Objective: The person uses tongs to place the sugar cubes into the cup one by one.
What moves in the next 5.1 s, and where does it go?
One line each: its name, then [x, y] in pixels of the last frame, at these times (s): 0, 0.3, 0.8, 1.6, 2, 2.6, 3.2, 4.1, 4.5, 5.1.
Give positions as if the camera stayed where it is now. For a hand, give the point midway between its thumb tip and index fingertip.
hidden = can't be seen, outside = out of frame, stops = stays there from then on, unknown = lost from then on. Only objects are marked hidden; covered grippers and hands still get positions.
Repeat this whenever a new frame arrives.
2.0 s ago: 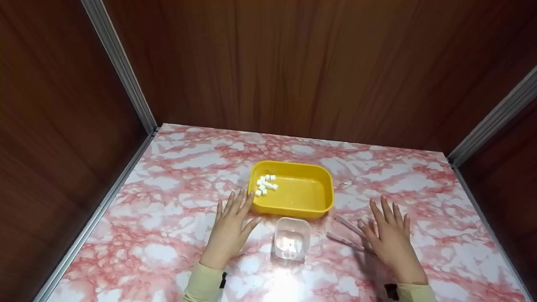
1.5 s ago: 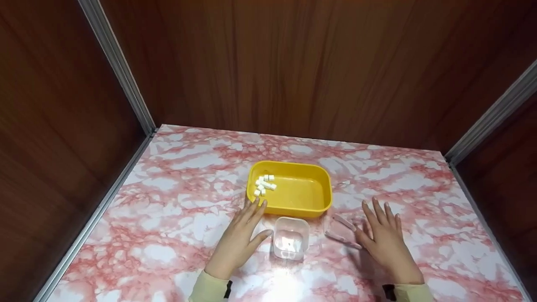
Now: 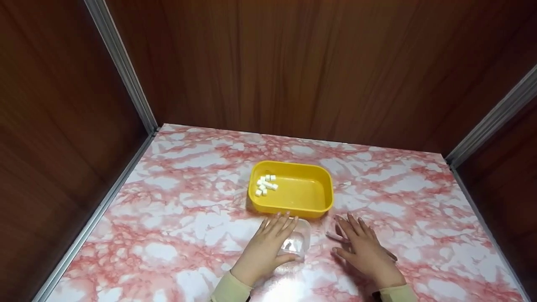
pale pink plastic tongs: [361, 241] [361, 241] [361, 241] [362, 242] [362, 242] [363, 241] [364, 239] [365, 237] [368, 235] [368, 230]
right hand: [338, 230] [340, 231] [344, 230] [350, 229] [350, 228] [352, 229] [352, 229] [355, 229] [356, 228] [361, 223]

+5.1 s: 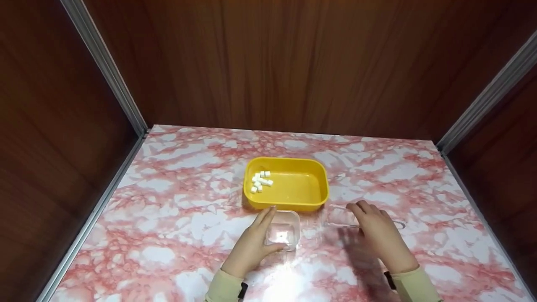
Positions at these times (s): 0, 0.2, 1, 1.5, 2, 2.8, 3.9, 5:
pale pink plastic tongs: [364, 221] [363, 219] [351, 205] [342, 197] [336, 190] [330, 179] [311, 170] [299, 166]
right hand: [357, 214] [354, 214] [343, 202] [334, 194] [330, 187] [323, 177] [305, 169] [291, 167]

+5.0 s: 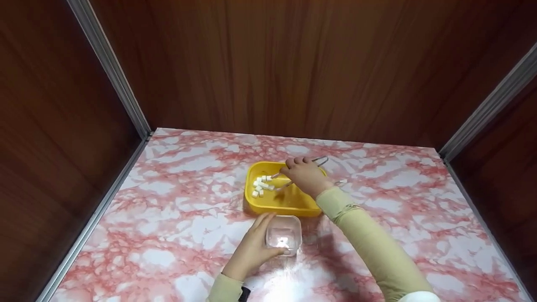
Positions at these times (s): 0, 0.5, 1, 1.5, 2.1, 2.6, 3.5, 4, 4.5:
pale pink plastic tongs: [300, 171] [299, 171] [296, 174] [295, 175] [296, 176] [296, 177] [303, 178] [311, 174] [318, 173]
white sugar cube: [272, 188] [272, 188] [272, 188] [272, 188] [272, 189] [274, 190] [279, 190] [285, 184] [290, 182]
right hand: [293, 171] [292, 172] [290, 177] [289, 178] [288, 180] [289, 180] [298, 180] [305, 175] [309, 174]

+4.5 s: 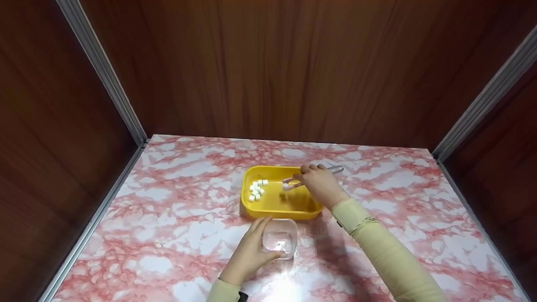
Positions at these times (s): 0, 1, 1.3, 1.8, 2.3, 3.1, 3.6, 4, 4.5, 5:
pale pink plastic tongs: [313, 176] [319, 178] [320, 178] [320, 182] [318, 189] [312, 212] [308, 219] stops
white sugar cube: [285, 185] [290, 185] [290, 185] [288, 190] [286, 197] [281, 223] [278, 234] [277, 236] [278, 237] [274, 240]
right hand: [305, 177] [310, 177] [311, 178] [312, 181] [311, 187] [303, 215] [300, 222] stops

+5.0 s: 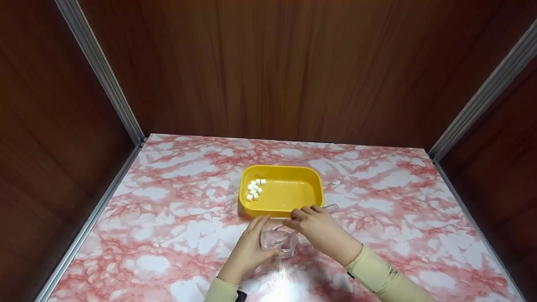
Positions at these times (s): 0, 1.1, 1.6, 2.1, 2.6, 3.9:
pale pink plastic tongs: [304, 220] [307, 217] [312, 207] [312, 201] [310, 194] [302, 181]
right hand: [296, 223] [300, 218] [304, 208] [304, 200] [304, 194] [294, 180]

